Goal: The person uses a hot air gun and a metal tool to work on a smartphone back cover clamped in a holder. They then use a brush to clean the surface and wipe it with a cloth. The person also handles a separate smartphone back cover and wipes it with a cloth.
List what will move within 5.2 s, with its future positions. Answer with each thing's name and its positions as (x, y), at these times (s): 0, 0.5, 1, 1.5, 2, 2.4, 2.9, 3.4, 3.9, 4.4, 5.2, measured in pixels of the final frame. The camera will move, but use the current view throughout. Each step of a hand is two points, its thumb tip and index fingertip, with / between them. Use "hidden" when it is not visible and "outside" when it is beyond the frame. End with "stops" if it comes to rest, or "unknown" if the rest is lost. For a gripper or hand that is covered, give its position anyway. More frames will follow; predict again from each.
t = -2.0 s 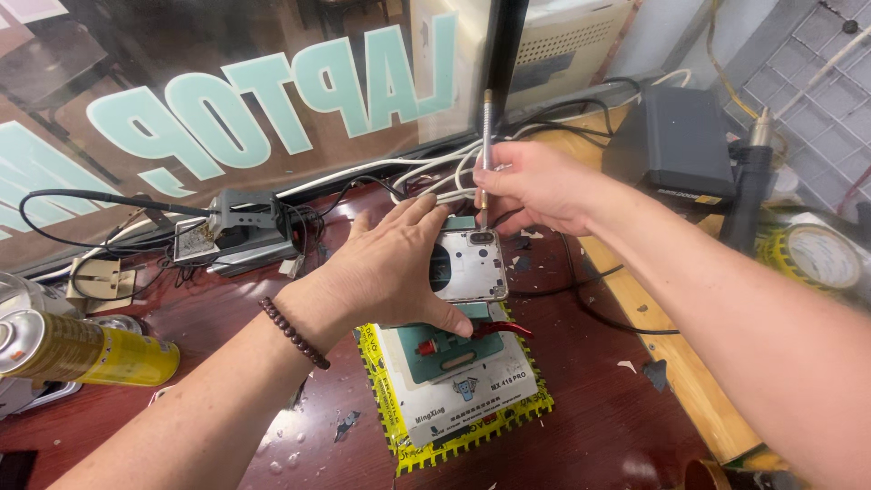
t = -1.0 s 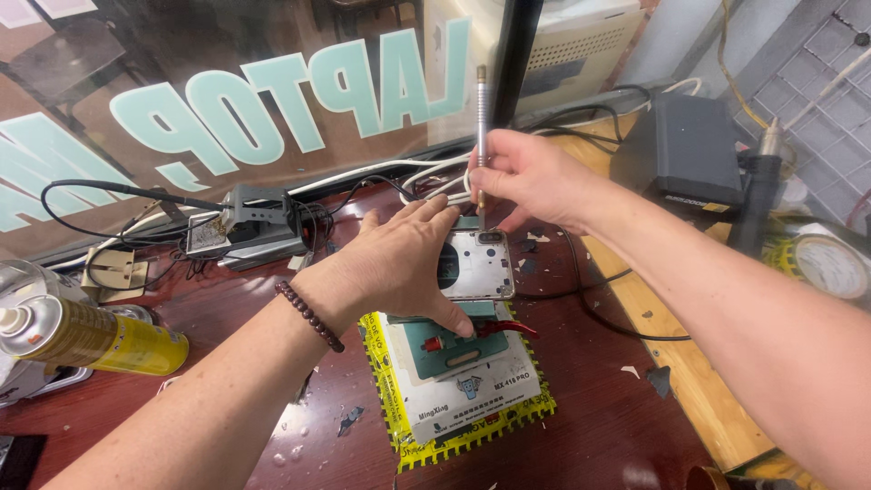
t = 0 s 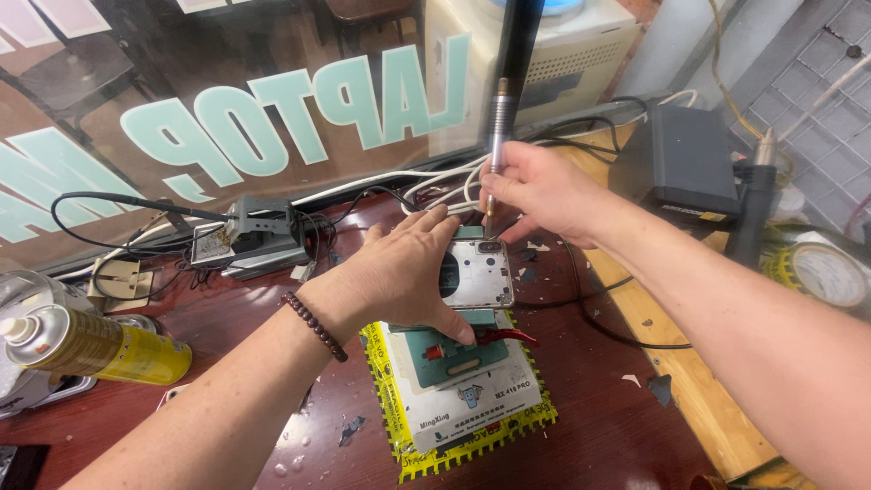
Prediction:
silver pen-shaped metal tool with brass ends: (495, 155) (494, 156) (484, 157) (511, 161) (506, 157) (503, 158) (498, 158) (501, 182) (520, 166) (520, 166) (528, 184)
right hand: (485, 181)/(478, 182) (482, 183)/(476, 184) (475, 187)/(471, 186) (500, 172)/(495, 183) (493, 179)/(488, 183) (490, 180)/(486, 183) (487, 187)/(483, 186) (492, 189)/(486, 200) (505, 178)/(502, 190) (506, 180)/(503, 189) (517, 184)/(511, 193)

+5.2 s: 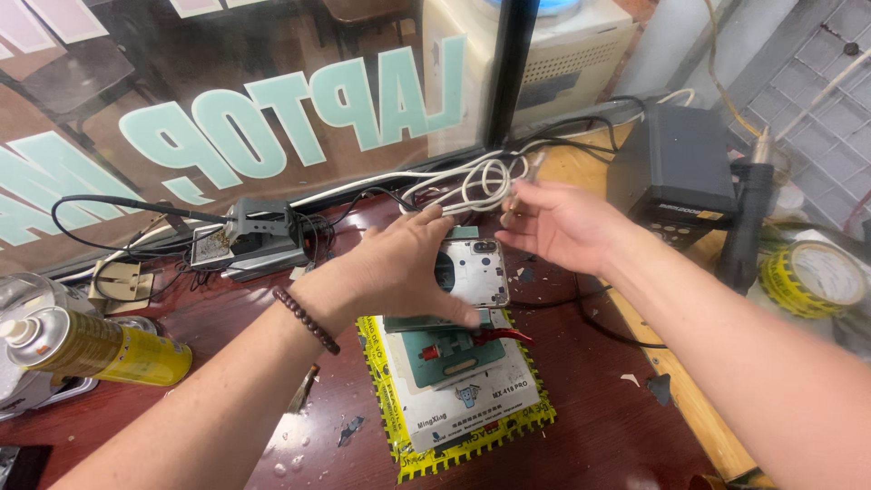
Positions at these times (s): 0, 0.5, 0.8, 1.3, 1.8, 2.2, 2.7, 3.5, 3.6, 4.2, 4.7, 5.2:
silver pen-shaped metal tool with brass ends: (524, 184) (566, 195) (570, 200) (565, 201) (575, 215) (582, 218) (571, 214) (537, 185) (547, 177) (538, 254) (484, 276) (492, 271)
left hand: (468, 330)/(447, 217) (481, 223)/(476, 220) (428, 200)/(416, 193) (472, 248)/(481, 232) (474, 234)/(475, 235) (434, 192)/(424, 197) (466, 281)/(452, 213) (476, 333)/(458, 217) (476, 334)/(458, 214) (443, 225)/(442, 241) (446, 231)/(450, 237) (463, 331)/(439, 207)
right hand: (513, 184)/(507, 194) (548, 200)/(538, 205) (540, 206)/(539, 206) (535, 208)/(533, 205) (533, 222)/(537, 219) (542, 222)/(544, 225) (535, 220)/(536, 219) (516, 196)/(513, 198) (520, 195)/(517, 195) (491, 249)/(500, 238) (497, 275)/(477, 263) (497, 290)/(479, 253)

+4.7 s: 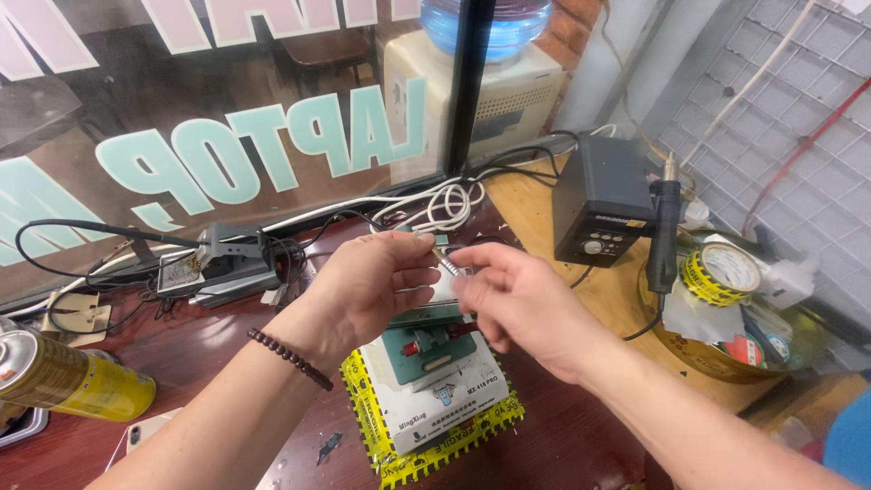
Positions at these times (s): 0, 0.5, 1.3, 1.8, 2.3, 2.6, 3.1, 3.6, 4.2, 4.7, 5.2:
silver pen-shaped metal tool with brass ends: (456, 275) (462, 273) hidden hidden hidden hidden (475, 291) (468, 304) (471, 293) (530, 258) (545, 309)
left hand: (420, 239)/(424, 244) (438, 330)/(411, 221) (450, 332)/(425, 232) (433, 333)/(404, 233) (433, 331)/(400, 231) (433, 332)/(399, 230) (433, 334)/(401, 234) (433, 333)/(401, 234) (433, 334)/(401, 233) (431, 335)/(400, 229) (453, 318)/(392, 253)
right hand: (468, 271)/(449, 265) (467, 288)/(449, 259) (463, 283)/(446, 256) (464, 283)/(444, 258) (459, 284)/(436, 259) (477, 299)/(455, 275) (487, 299)/(472, 273) (483, 312)/(467, 288) (493, 291)/(478, 263) (534, 275)/(525, 242) (506, 288)/(481, 295)

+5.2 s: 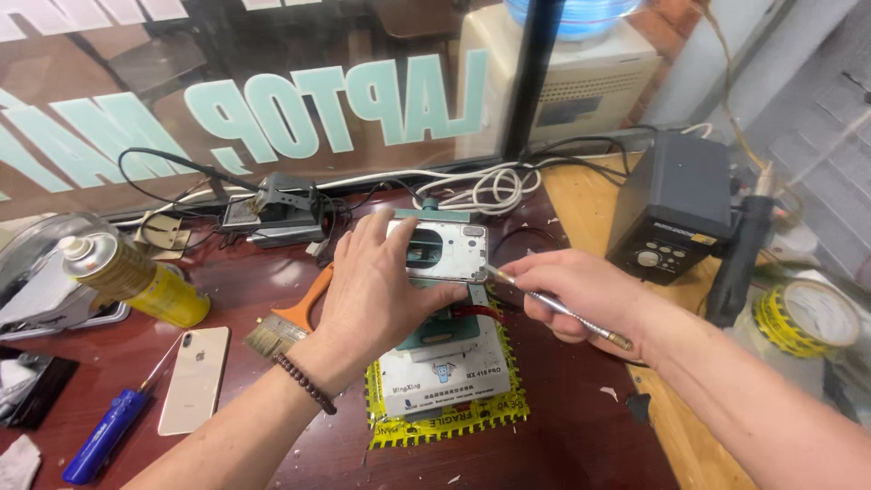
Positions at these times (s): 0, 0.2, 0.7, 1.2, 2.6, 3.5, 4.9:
silver pen-shaped metal tool with brass ends: (558, 308) (556, 307) (553, 313) (542, 324) (544, 320) (546, 304) hidden
left hand: (458, 297)/(411, 222) (458, 296)/(381, 208) (456, 298)/(382, 209) (456, 301)/(379, 212) (457, 301)/(381, 212) (446, 298)/(376, 210) (390, 287)/(345, 250)
right hand: (519, 277)/(495, 281) (510, 283)/(489, 295) (501, 289)/(480, 287) (499, 294)/(479, 301) (499, 286)/(486, 301) (495, 267)/(484, 277) (471, 284)/(450, 275)

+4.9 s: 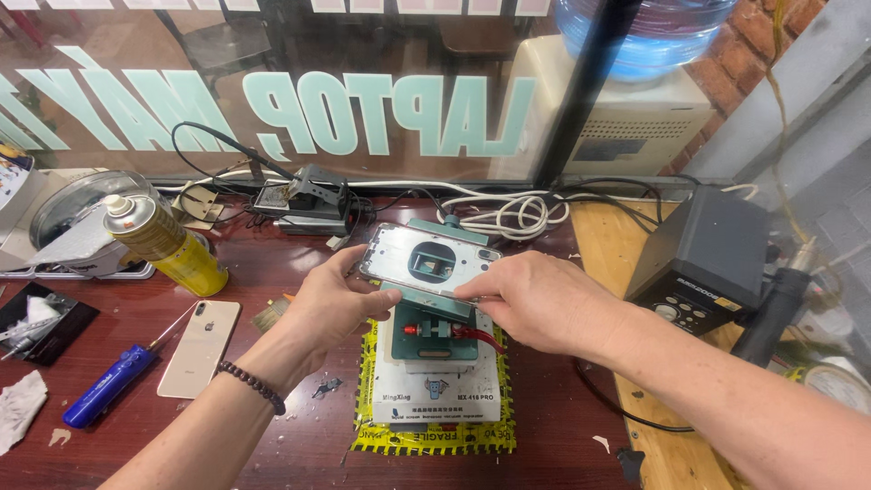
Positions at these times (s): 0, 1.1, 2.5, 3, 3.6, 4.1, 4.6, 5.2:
left hand: (399, 295)/(363, 250) (396, 295)/(360, 253) (399, 297)/(364, 253) (399, 298)/(365, 253) (399, 298)/(366, 257) (401, 296)/(375, 263) stops
right hand: (478, 308)/(459, 294) (499, 309)/(475, 300) (477, 304)/(457, 297) (454, 297)/(436, 293) (409, 285)/(395, 281) (407, 286)/(394, 277) (401, 283)/(385, 275) (397, 280)/(383, 276)

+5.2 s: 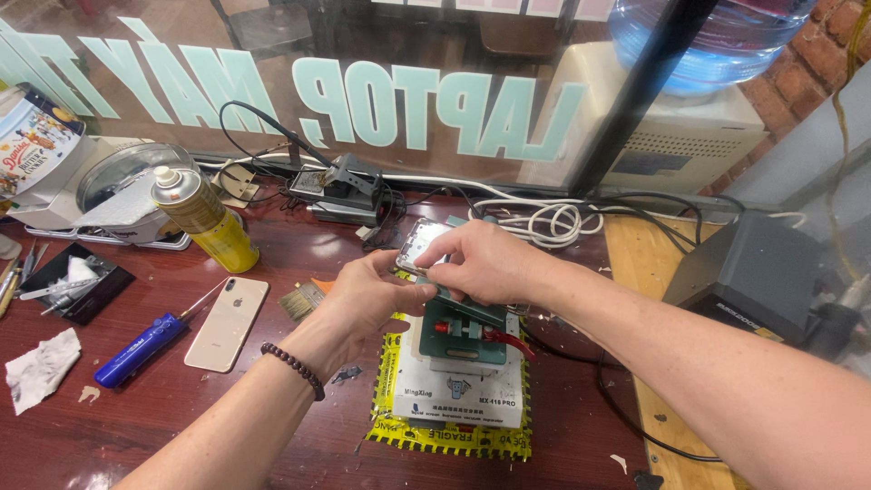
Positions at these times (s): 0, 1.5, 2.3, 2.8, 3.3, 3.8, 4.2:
silver pen-shaped metal tool with brass ends: hidden (426, 251) (310, 324) (222, 326) stops
crumpled white cloth: (42, 369) (42, 369) (42, 369) (60, 375) (54, 397) (177, 299) (235, 294)
left hand: (431, 294)/(404, 258) (368, 189)/(367, 209) (196, 324)/(190, 326) (72, 330)/(71, 325) (76, 400)/(60, 402) (173, 294)/(203, 290) (232, 258)/(262, 275)
right hand: (432, 275)/(417, 270) (472, 287)/(487, 251) (354, 321)/(366, 320) (279, 307)/(288, 288) (266, 313)/(273, 308) (212, 259)/(216, 248) (249, 252)/(256, 249)

